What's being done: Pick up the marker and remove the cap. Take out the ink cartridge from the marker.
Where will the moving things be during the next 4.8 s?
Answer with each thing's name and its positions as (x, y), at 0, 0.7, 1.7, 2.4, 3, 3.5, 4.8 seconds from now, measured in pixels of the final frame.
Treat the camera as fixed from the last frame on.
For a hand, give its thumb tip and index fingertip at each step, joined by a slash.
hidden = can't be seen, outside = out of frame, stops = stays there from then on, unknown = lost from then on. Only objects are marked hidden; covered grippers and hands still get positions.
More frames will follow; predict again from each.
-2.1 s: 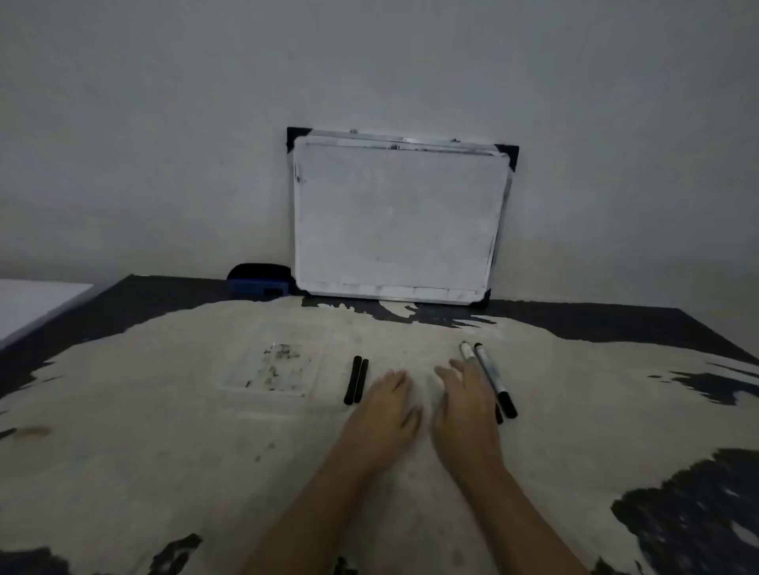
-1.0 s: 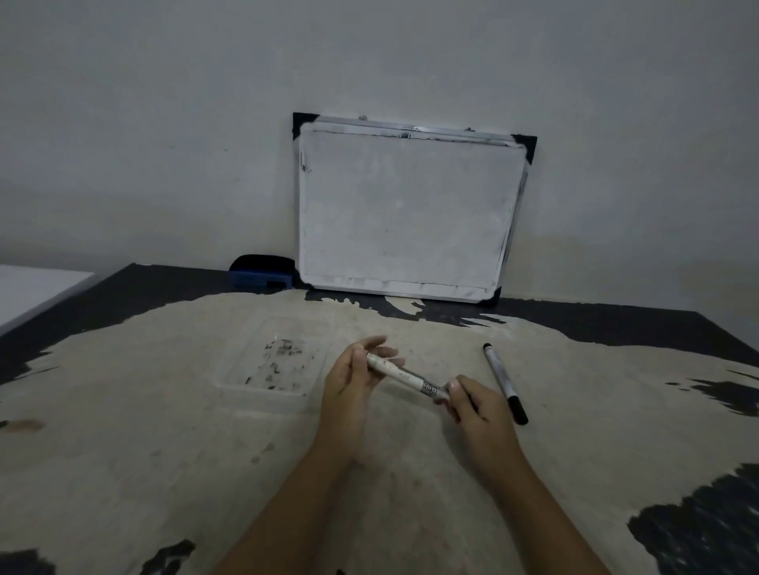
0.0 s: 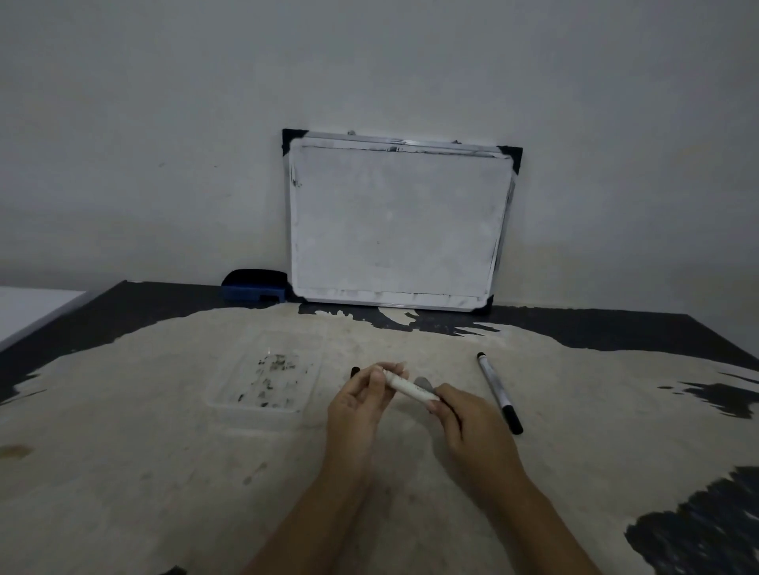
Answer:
white marker with worn grey label: (423, 396) (438, 387) (482, 398) (484, 395) (483, 393) (465, 385) (474, 382)
small white marker end cap: (387, 376) (371, 376) (408, 416) (414, 422) (407, 419) (417, 432) (445, 439)
left hand: (383, 373)/(400, 371) (362, 366)/(376, 366) (412, 413)/(415, 392) (424, 417)/(427, 392) (418, 416)/(419, 391) (422, 396)/(429, 384) (405, 393)/(409, 369)
right hand: (427, 393)/(424, 412) (445, 395)/(446, 396) (496, 394)/(470, 398) (491, 389)/(470, 400) (488, 390)/(467, 398) (489, 391)/(495, 331) (454, 383)/(463, 363)

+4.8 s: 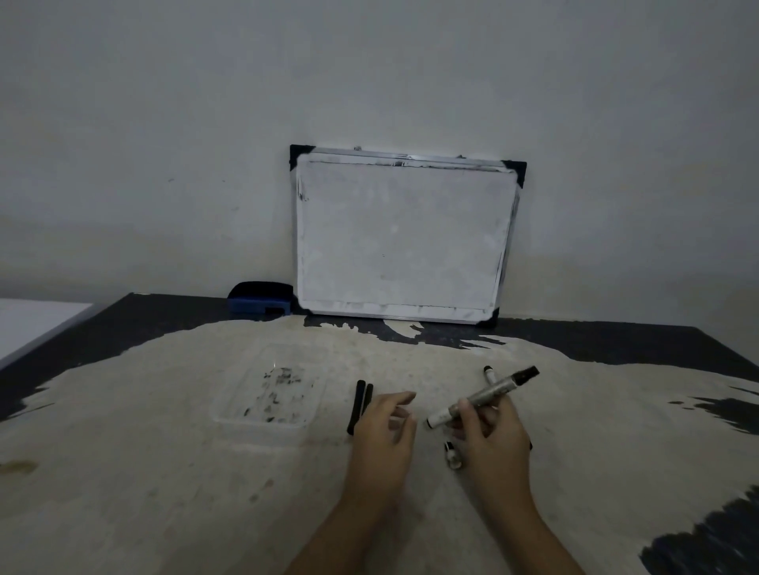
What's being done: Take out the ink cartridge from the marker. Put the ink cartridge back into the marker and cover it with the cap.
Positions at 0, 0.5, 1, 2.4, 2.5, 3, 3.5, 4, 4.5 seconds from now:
white marker with worn grey label: (482, 397) (481, 393) (474, 392) (454, 386) (456, 384) (442, 390) (367, 373) (306, 353) (319, 347)
black ink cartridge: hidden hidden hidden (358, 367) (313, 354) (311, 387) (293, 402) stops
black ink cartridge: (356, 407) (356, 407) (356, 407) (356, 407) (356, 407) (356, 407) (356, 407) (355, 402) (393, 350)
left hand: (412, 408)/(416, 384) (436, 418)/(443, 401) (416, 404)/(416, 385) (350, 366)/(355, 343) (308, 358)/(309, 339) (298, 367)/(292, 354) (357, 352)/(365, 344) (299, 340)/(297, 327) (337, 340)/(337, 336)
right hand: (461, 398)/(471, 378) (464, 392)/(468, 389) (454, 397)/(456, 396) (463, 405)/(469, 381) (463, 407)/(472, 381) (446, 416)/(454, 386) (386, 402)/(410, 363) (338, 405)/(359, 403) (402, 368)/(406, 380)

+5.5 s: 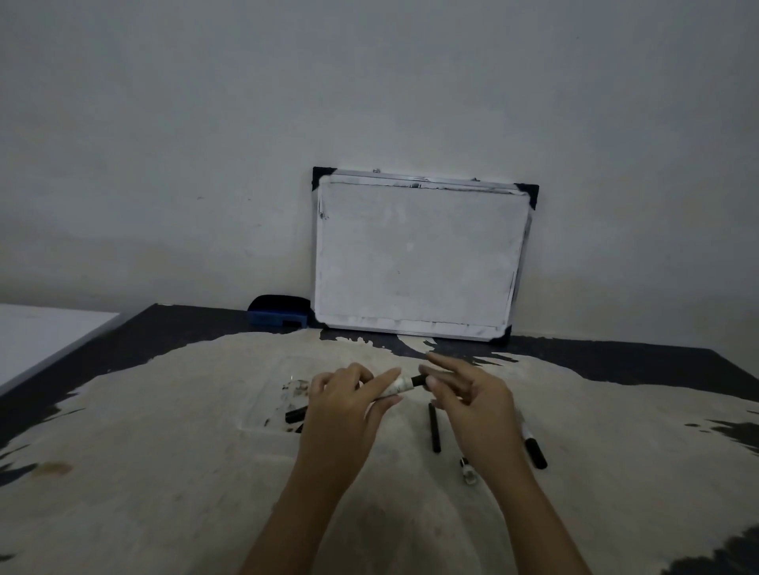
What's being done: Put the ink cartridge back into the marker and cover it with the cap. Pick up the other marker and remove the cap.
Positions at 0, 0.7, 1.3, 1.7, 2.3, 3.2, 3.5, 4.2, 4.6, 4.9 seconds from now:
white marker with worn grey label: (382, 391) (411, 417) (425, 421) (426, 421) (448, 411) (507, 403) (545, 416) (541, 425) (527, 405) (527, 405)
white marker with black ends: (529, 439) (529, 439) (529, 439) (529, 439) (529, 439) (529, 439) (529, 439) (529, 439) (518, 417) (498, 392)
small white marker end cap: (467, 472) (466, 461) (457, 415) (446, 418) (493, 389) (537, 361) (521, 394) stops
small black marker end cap: (501, 386) (501, 386) (501, 386) (501, 386) (501, 386) (501, 386) (501, 386) (501, 386) (500, 386) (463, 354)
left hand: (397, 394)/(395, 372) (424, 419)/(426, 399) (436, 426)/(441, 400) (427, 423)/(433, 404) (437, 419)/(439, 400) (444, 435)/(422, 388) (423, 444)/(401, 405) (422, 444)/(402, 406) (423, 443)/(402, 405) (415, 415)/(403, 383)
right hand: (428, 378)/(424, 350) (449, 474)/(461, 457) (460, 408)/(444, 403) (445, 409)/(443, 414) (470, 396)/(488, 376) (493, 409)/(500, 396) (554, 424)/(554, 421) (549, 432)/(559, 424) (524, 445)/(539, 441) (510, 414)/(513, 412)

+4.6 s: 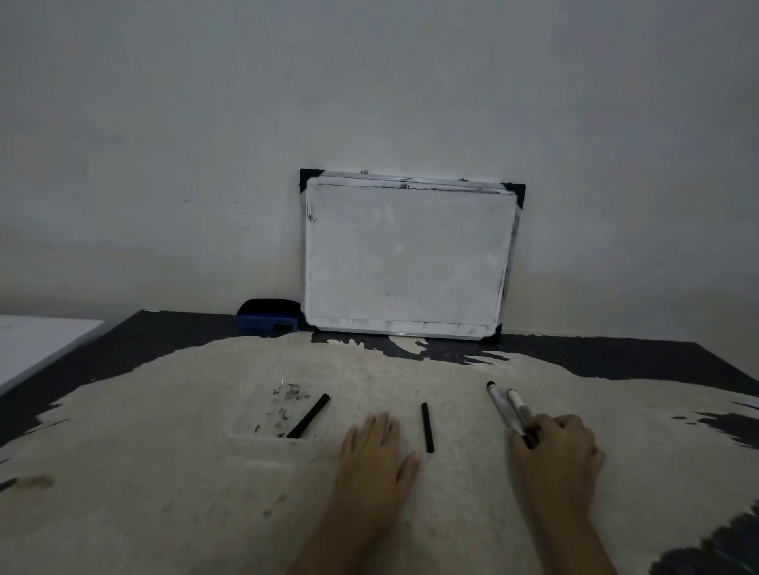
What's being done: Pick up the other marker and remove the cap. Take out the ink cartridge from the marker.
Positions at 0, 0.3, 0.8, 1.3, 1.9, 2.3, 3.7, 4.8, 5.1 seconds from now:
white marker with black ends: (509, 415) (489, 392) (415, 427) (426, 425) (477, 406) (457, 418) (470, 413) (450, 428) (457, 429)
small black marker end cap: (491, 384) (453, 354) (374, 398) (383, 407) (391, 417) (388, 439) stops
left hand: (415, 444)/(394, 406) (407, 416)/(394, 384) (370, 394)/(394, 382) (381, 403)/(396, 398) (393, 416)/(392, 408) (412, 428)/(405, 397) (419, 421)/(423, 409) (422, 431)/(418, 405) (424, 452)/(418, 407)
right hand: (516, 442)/(530, 438) (501, 412)/(504, 410) (435, 421)/(432, 457) (435, 431)/(433, 450) (480, 421)/(482, 408) (469, 423)/(464, 408) (472, 400)/(463, 406) (443, 438)/(441, 424) (446, 430)/(442, 422)

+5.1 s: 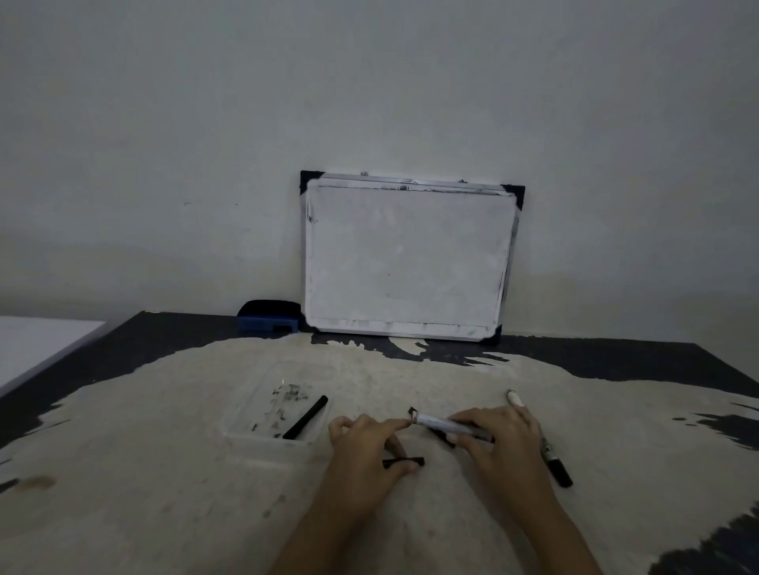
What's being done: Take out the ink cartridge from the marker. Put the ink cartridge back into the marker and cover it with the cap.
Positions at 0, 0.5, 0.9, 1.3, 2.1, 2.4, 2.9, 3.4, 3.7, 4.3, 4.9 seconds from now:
white marker with black ends: (453, 428) (453, 419) (449, 421) (443, 414) (378, 399) (382, 403) (389, 409) (401, 429) (388, 426) (373, 412) (398, 431)
small black marker end cap: (387, 440) (387, 440) (387, 440) (387, 440) (387, 440) (387, 440) (387, 440) (390, 443) (392, 445) (395, 450) (440, 411)
black ink cartridge: (439, 435) (439, 435) (439, 435) (439, 435) (434, 425) (441, 418) (458, 392) (454, 414) (425, 410) hidden hidden
black ink cartridge: (403, 462) (337, 379) (306, 392) (307, 401) (311, 422) (313, 430) stops
left hand: (424, 452)/(417, 408) (332, 359)/(339, 349) (304, 388)/(295, 381) (342, 374)/(341, 362) (390, 384)/(391, 373) (398, 390)/(398, 375) (419, 407)/(418, 380) (433, 429)/(428, 401) (415, 414)/(410, 392) (395, 404)/(394, 389) (423, 419)/(422, 391)
right hand: (445, 430)/(442, 423) (450, 421)/(445, 413) (446, 424)/(440, 412) (432, 416)/(432, 408) (436, 432)/(448, 416) (452, 424)/(447, 429) (483, 395)/(469, 388) (459, 409)/(456, 395) (429, 417)/(415, 406) (394, 442)/(382, 441) (447, 407)/(447, 410)

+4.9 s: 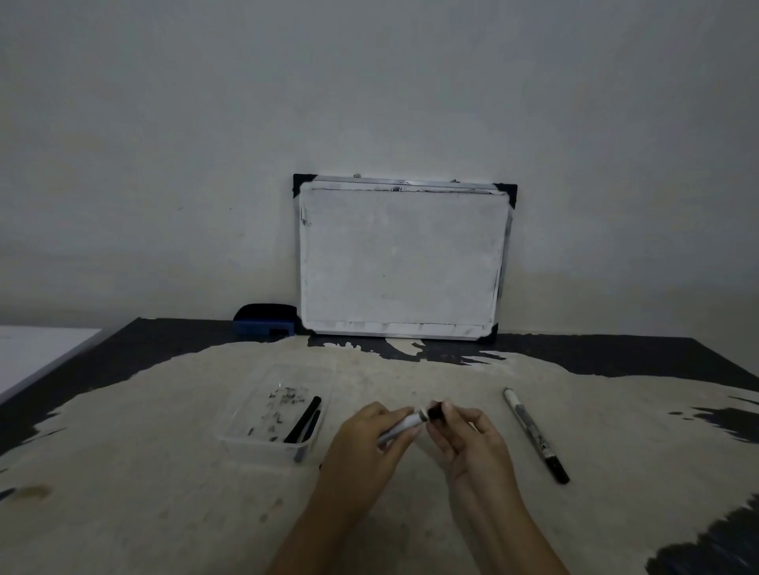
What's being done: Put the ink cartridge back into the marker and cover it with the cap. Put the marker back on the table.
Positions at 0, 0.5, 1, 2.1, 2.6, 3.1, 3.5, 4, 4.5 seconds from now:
white marker with worn grey label: (536, 435) (536, 435) (536, 435) (536, 435) (536, 435) (536, 435) (505, 417) (512, 415) hidden
white marker with black ends: (394, 432) (394, 432) (394, 437) (377, 427) (487, 403) (499, 418) (498, 417) (492, 418) (486, 412)
small black marker end cap: (435, 411) (426, 415) (428, 412) (359, 370) (469, 364) (481, 392) (486, 390) (476, 389) (476, 390)
left hand: (419, 419)/(417, 391) (416, 421)/(415, 392) (420, 424)/(423, 404) (373, 384)/(369, 357) (389, 421)/(367, 383) (388, 433)/(370, 400) (388, 433)/(371, 400) (388, 434)/(370, 400) (401, 433)/(381, 384)
right hand: (442, 406)/(442, 410) (429, 408)/(431, 418) (416, 419)/(432, 425) (372, 455)/(370, 447) (497, 426)/(497, 425) (512, 440)/(536, 427) (501, 442)/(523, 419) (494, 436)/(521, 418) (474, 432)/(502, 396)

